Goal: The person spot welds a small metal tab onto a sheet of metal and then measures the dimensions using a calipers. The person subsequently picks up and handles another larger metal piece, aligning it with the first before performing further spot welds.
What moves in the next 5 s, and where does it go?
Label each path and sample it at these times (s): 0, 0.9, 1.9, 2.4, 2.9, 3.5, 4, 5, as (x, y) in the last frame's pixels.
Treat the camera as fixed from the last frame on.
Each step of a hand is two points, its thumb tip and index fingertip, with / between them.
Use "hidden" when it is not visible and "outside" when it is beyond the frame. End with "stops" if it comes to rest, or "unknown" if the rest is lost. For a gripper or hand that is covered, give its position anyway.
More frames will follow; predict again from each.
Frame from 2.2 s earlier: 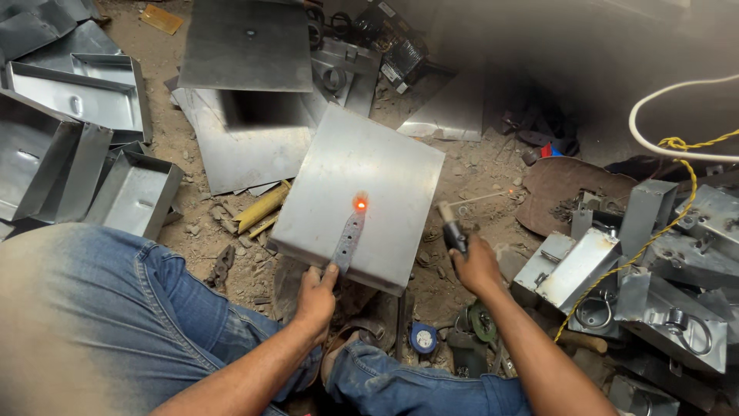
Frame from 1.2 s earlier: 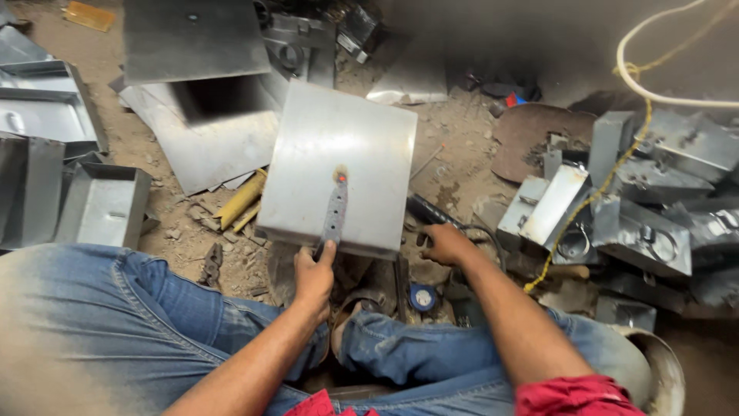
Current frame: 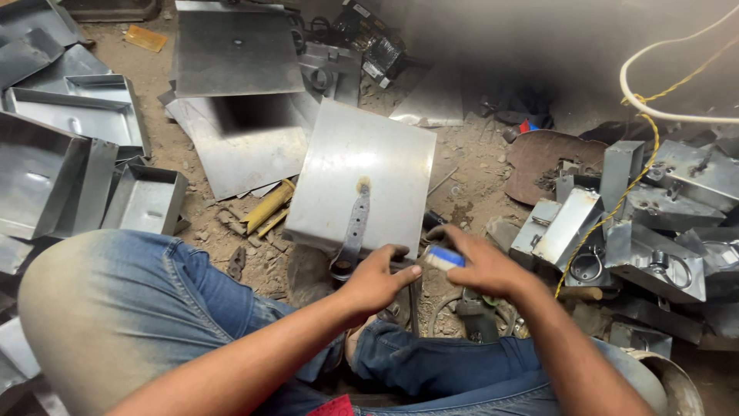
blue and white tape measure: (445, 259) (482, 240) (484, 241) (359, 261) (236, 172) (250, 182) stops
left hand: (416, 269)/(408, 253) (321, 201)/(309, 183) (313, 206)/(299, 198) (353, 218)/(363, 231) (256, 178)/(250, 183) (269, 185)/(265, 187) stops
right hand: (449, 281)/(439, 243) (471, 240)/(472, 235) (470, 237)/(473, 233) (377, 250)/(367, 246) (433, 239)/(430, 232) (426, 239)/(424, 229) (422, 240)/(420, 231) (416, 244)/(416, 235)

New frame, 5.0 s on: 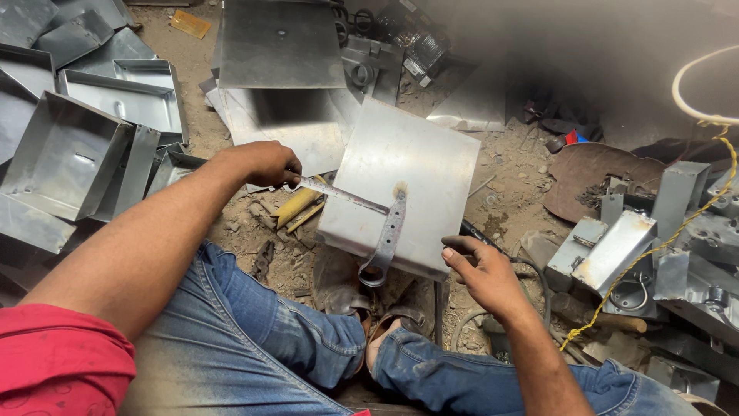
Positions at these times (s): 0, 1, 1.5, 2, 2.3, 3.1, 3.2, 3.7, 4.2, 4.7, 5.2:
blue and white tape measure: (282, 177) (280, 173) (276, 169) (276, 169) (279, 169) (427, 269) (432, 281) (500, 287) (532, 287) (523, 289) (522, 290)
left hand: (298, 181)/(295, 183) (298, 180)/(295, 182) (295, 177)/(293, 177) (295, 178)/(294, 180) (296, 177)/(297, 176) (424, 225)/(433, 230) (426, 240)/(436, 244) (453, 268)/(463, 267) (387, 277)/(379, 275) (397, 279)/(366, 255) (399, 282)/(368, 256)
right hand: (445, 253)/(444, 242) (415, 283)/(416, 277) (375, 324)/(372, 301) (374, 325)/(371, 298) (374, 327)/(369, 300) (420, 260)/(436, 216) (428, 274)/(436, 232) (490, 288)/(485, 262) (518, 286)/(518, 279) (507, 286)/(511, 281) (507, 287)/(508, 282)

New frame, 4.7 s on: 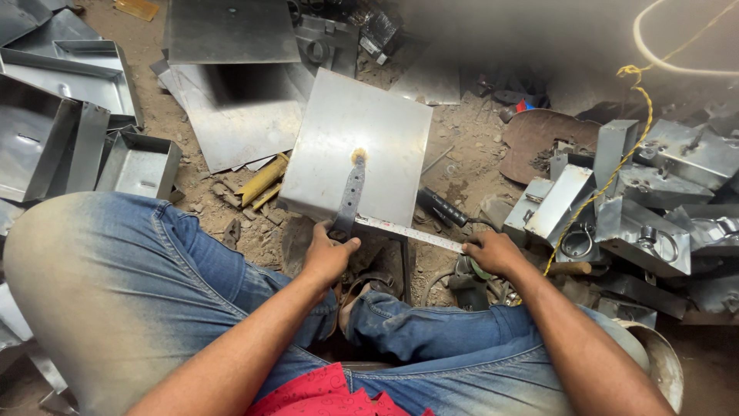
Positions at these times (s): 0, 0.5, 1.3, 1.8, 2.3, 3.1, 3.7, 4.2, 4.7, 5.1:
blue and white tape measure: (478, 250) (477, 250) (481, 248) (373, 273) (259, 205) (216, 181) (221, 191) stops
left hand: (356, 241)/(327, 223) (358, 244)/(328, 223) (351, 243)/(320, 223) (362, 225)/(359, 237) (293, 178)/(291, 193) (245, 182)/(243, 185) (253, 189)/(252, 191) (253, 194)/(252, 196) (254, 201)/(252, 210) (251, 196)/(247, 205)
right hand: (464, 247)/(468, 244) (463, 248)/(465, 244) (469, 246)/(471, 244) (369, 238)/(355, 244) (406, 220)/(388, 220) (411, 212)/(393, 213) (408, 216)/(391, 215) (408, 214)/(403, 208) (410, 211)/(440, 199) (392, 225)/(406, 211)

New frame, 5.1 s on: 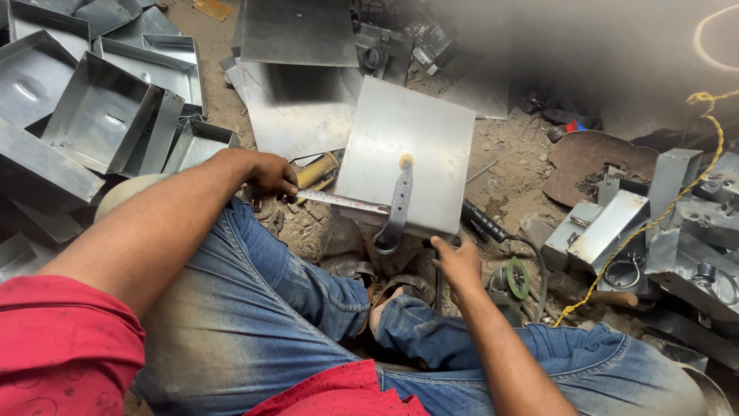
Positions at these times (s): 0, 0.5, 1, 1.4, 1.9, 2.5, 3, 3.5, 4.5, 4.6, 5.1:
steel sheet with welded ring tab: (405, 157) (407, 159) (407, 157) (413, 162) (413, 162) (413, 162) (415, 169) (415, 167) (410, 166) (409, 167) (410, 173)
blue and white tape measure: (270, 187) (270, 185) (263, 175) (363, 198) (458, 254) (552, 263) (555, 273) (549, 274) (458, 309) stops
left hand: (297, 193)/(292, 201) (297, 191)/(294, 195) (295, 167)/(296, 172) (355, 152)/(370, 165) (437, 231)/(451, 233) (436, 313)/(428, 300) (379, 237)/(356, 205) (374, 228)/(350, 200) (396, 229)/(391, 239) (393, 231)/(389, 242) (390, 234)/(387, 238)
right hand: (434, 237)/(448, 225) (433, 239)/(447, 226) (434, 239)/(441, 231) (409, 247)/(419, 214) (446, 263)/(442, 234) (532, 262)/(534, 255) (538, 274)/(541, 266) (535, 276)/(535, 269) (450, 297)/(457, 284) (454, 276)/(458, 265) (455, 248)/(482, 221)

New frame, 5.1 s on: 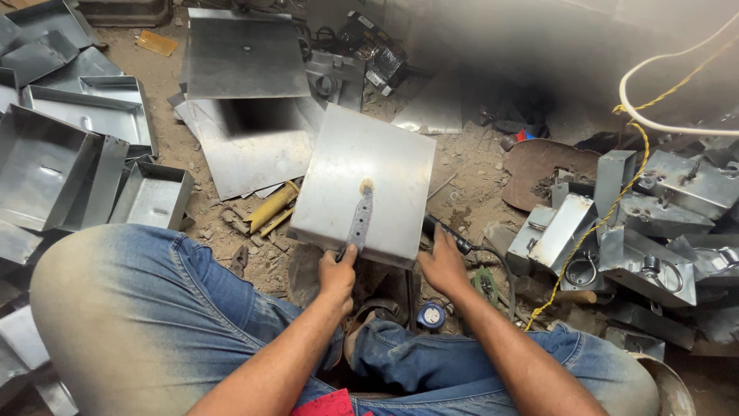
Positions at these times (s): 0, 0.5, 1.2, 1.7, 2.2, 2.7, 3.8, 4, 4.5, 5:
steel sheet with welded ring tab: (365, 184) (363, 186) (373, 191) (375, 169) (436, 159) (417, 188) (359, 179) (340, 177) (318, 204) (314, 194)
left hand: (353, 246)/(352, 250) (355, 241)/(357, 245) (380, 251)/(382, 233) (403, 274)/(408, 211) (399, 333)/(412, 281) (353, 299)/(361, 253) (291, 181)/(276, 146) (262, 132)/(224, 105) (247, 142)/(224, 138) (241, 143)/(208, 106)
right hand: (417, 252)/(441, 223) (381, 272)/(392, 230) (422, 240)/(418, 213) (423, 219)/(436, 211) (492, 218)/(489, 226) (469, 228)/(457, 233) (389, 225)/(378, 233) (398, 208)/(384, 221) (384, 202)/(376, 218) (398, 215)/(406, 215)

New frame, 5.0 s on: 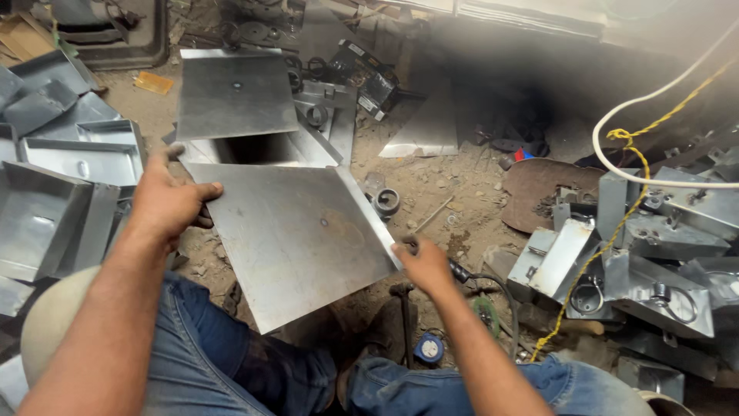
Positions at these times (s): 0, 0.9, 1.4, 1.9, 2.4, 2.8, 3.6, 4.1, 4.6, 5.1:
steel sheet with welded ring tab: (294, 237) (295, 249) (299, 247) (295, 251) (290, 254) (322, 252) stops
small dark metal hammer: (405, 319) (405, 319) (405, 319) (405, 319) (405, 319) (415, 307) (520, 220) (485, 160) (402, 155) (400, 155)
left hand: (217, 189)/(184, 152) (210, 190)/(187, 173) (318, 205)/(324, 174) (324, 200)/(319, 176) (321, 189)/(317, 156) (345, 186)/(354, 174) (442, 227)/(487, 166) (434, 141)/(476, 124) (376, 139)/(385, 129) (400, 150)/(385, 139)
right hand: (391, 247)/(401, 244) (380, 257)/(394, 243) (380, 256)/(394, 233) (379, 257)/(389, 237) (447, 224)/(450, 210) (399, 286)/(412, 273) (483, 206)/(485, 185) (484, 174)/(500, 138) (484, 204)/(486, 193) (458, 225)/(459, 217)

